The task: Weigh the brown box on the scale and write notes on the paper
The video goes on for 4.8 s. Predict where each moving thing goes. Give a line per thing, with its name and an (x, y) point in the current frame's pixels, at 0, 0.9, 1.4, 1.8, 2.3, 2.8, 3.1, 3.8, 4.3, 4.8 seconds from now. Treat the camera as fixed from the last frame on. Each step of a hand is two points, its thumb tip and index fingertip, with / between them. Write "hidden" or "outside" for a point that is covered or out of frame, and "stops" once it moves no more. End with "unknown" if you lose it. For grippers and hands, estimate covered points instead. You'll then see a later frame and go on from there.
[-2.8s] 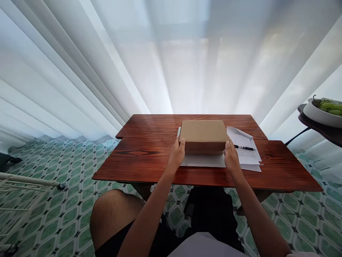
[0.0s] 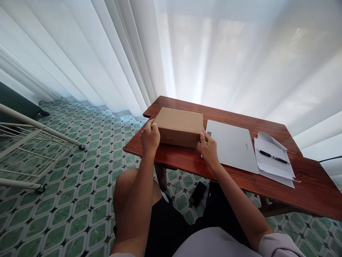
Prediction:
black pen: (274, 157) (274, 157) (274, 157) (274, 157) (274, 157) (278, 152) (308, 152) (300, 162) (293, 160) (291, 159)
left hand: (153, 124)/(157, 119) (156, 126)/(154, 122) (183, 132)/(181, 118) (245, 167)/(262, 162) (277, 190)/(286, 187) (272, 192)/(280, 185) (273, 192)/(279, 186) (275, 190)/(274, 186) stops
right hand: (202, 132)/(200, 127) (201, 137)/(199, 129) (236, 141)/(230, 130) (291, 145)/(274, 138) (276, 155)/(275, 151) (276, 156)/(276, 156) (284, 151)/(287, 154) (273, 154)/(274, 162) (266, 155)/(270, 164) (266, 156)/(270, 164)

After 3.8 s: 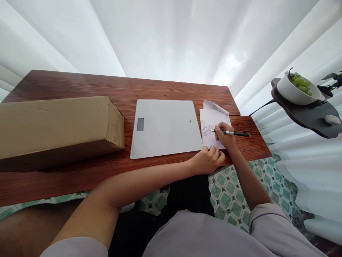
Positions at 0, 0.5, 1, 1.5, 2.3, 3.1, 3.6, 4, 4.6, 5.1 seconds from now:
black pen: (231, 133) (226, 131) (225, 131) (225, 131) (225, 130) (227, 130) (225, 130) (226, 130) (237, 135) (219, 131)
right hand: (214, 125)/(217, 132) (210, 128)/(214, 135) (210, 128)/(214, 136) (210, 128)/(214, 135) (210, 128)/(214, 135) (212, 127)/(214, 134) (210, 128)/(214, 135) (211, 127)/(214, 135) (226, 119)/(227, 125) (226, 125)/(220, 118)

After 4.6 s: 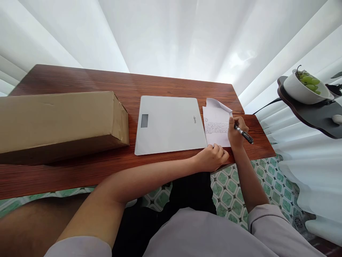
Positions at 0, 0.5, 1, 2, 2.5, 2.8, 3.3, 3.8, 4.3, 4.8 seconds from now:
black pen: (243, 133) (224, 129) (219, 133) (218, 134) (217, 134) (218, 135) (217, 132) stops
left hand: (221, 158)/(221, 154) (223, 158)/(222, 155) (199, 170)/(201, 166) (169, 168)/(174, 166) (169, 169)/(169, 169) (168, 169)/(169, 168) (172, 171)/(170, 168) (168, 169)/(172, 168) (149, 157)/(152, 155) outside
right hand: (231, 117)/(231, 123) (230, 123)/(224, 116) (220, 123)/(219, 120) (219, 121)/(219, 121) (218, 122)/(218, 123) (217, 122)/(217, 124) (219, 123)/(219, 126) (230, 121)/(230, 126) (215, 119)/(216, 123) (108, 143)/(125, 104)

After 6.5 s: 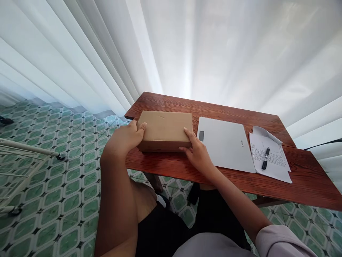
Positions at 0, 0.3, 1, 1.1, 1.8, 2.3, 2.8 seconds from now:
brown cardboard box: (165, 131) (166, 129) (210, 116) (221, 118) (244, 131) (243, 134) (241, 135)
right hand: (183, 147)/(184, 128) (185, 146)/(186, 127) (232, 138)/(237, 120) (242, 138)/(246, 120) (264, 146)/(266, 134) (262, 149)/(265, 136) (258, 154)/(263, 141)

